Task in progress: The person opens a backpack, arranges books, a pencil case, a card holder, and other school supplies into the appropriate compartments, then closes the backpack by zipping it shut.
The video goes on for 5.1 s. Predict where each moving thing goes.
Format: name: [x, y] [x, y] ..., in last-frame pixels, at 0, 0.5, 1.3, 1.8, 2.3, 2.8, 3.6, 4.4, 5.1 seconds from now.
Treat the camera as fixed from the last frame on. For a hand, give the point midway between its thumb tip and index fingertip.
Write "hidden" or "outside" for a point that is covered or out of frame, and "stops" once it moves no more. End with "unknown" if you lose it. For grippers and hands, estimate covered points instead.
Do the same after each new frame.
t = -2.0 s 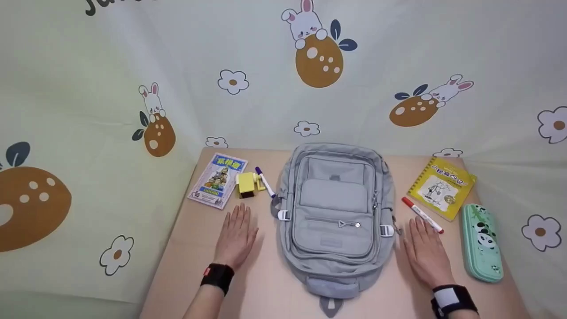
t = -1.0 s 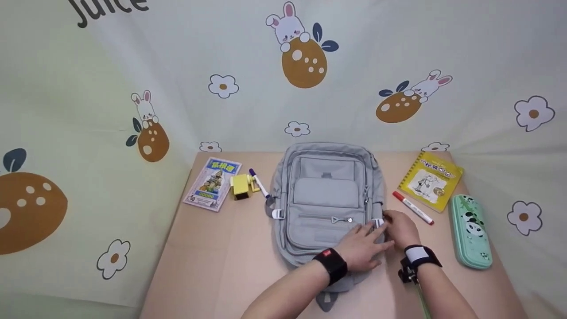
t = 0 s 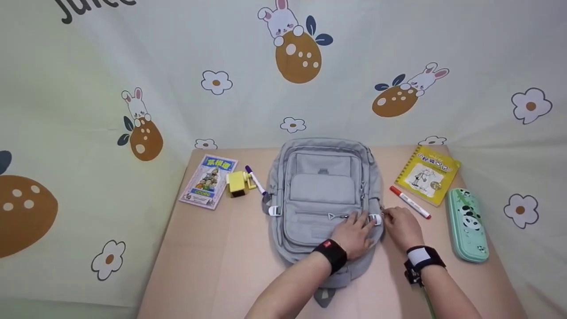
right hand: [381, 217] [387, 232] [384, 242] [373, 259] [371, 259] [372, 259] [353, 267] [351, 275] [335, 275]

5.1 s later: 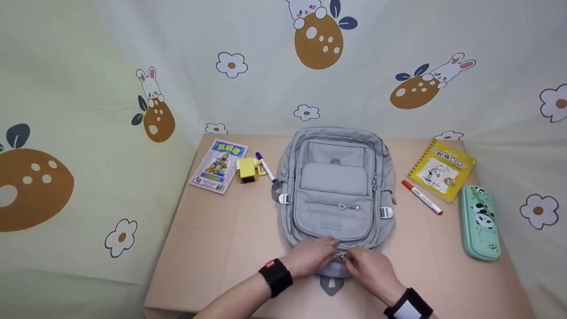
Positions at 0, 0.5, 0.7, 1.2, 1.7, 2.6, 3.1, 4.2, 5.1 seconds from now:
left hand: [333, 257] [315, 257] [316, 256] [316, 255] [293, 246] [291, 240] [292, 242] [299, 256] [282, 244]
right hand: [344, 265] [341, 267] [339, 266] [329, 263] [332, 264] [314, 262] [307, 259] [310, 257] [299, 251]

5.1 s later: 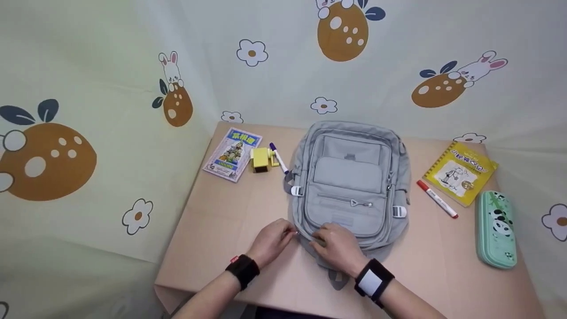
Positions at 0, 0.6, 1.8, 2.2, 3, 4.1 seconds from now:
left hand: [291, 235] [291, 233] [288, 220] [287, 216] [288, 205] [289, 186]
right hand: [308, 243] [304, 241] [300, 231] [301, 230] [305, 227] [306, 230]

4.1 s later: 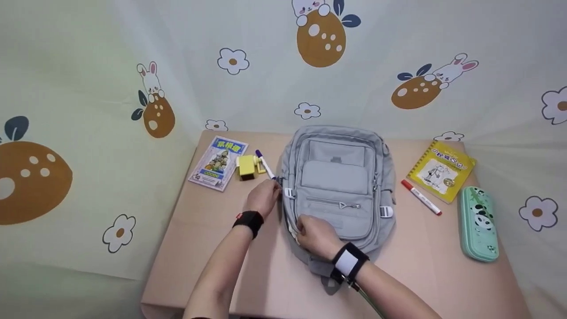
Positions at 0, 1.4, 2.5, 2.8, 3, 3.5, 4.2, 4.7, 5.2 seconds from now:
left hand: [276, 192] [314, 232] [312, 199] [314, 180] [312, 178] [313, 182] [313, 189] stops
right hand: [295, 236] [325, 238] [363, 200] [367, 185] [375, 185] [441, 196] [432, 198] [431, 196] [428, 196]

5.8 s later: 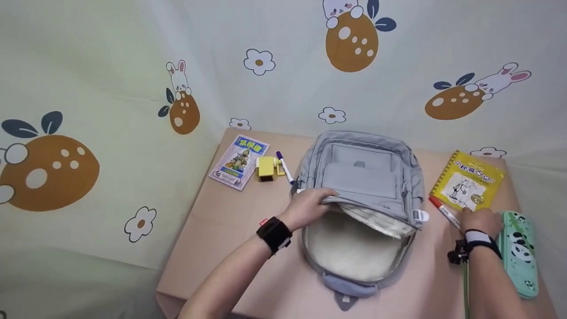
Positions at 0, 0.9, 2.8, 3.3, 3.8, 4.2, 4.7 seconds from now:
yellow spiral notebook: [467, 183] hidden [468, 182] [470, 186] [459, 234] [447, 266] [391, 243]
left hand: [331, 203] [332, 205] [333, 206] [333, 197] [338, 188] stops

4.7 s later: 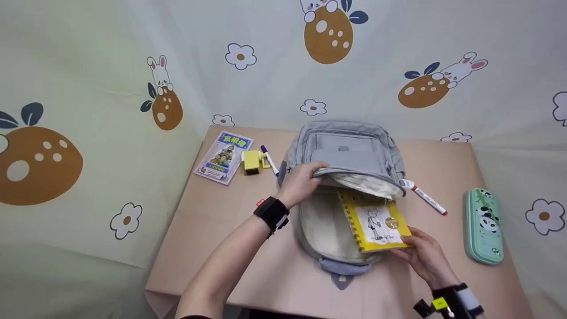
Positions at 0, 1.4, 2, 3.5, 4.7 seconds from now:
yellow spiral notebook: [374, 221] hidden [344, 195] stops
left hand: [321, 174] [321, 175] [321, 176] [318, 179] [224, 180]

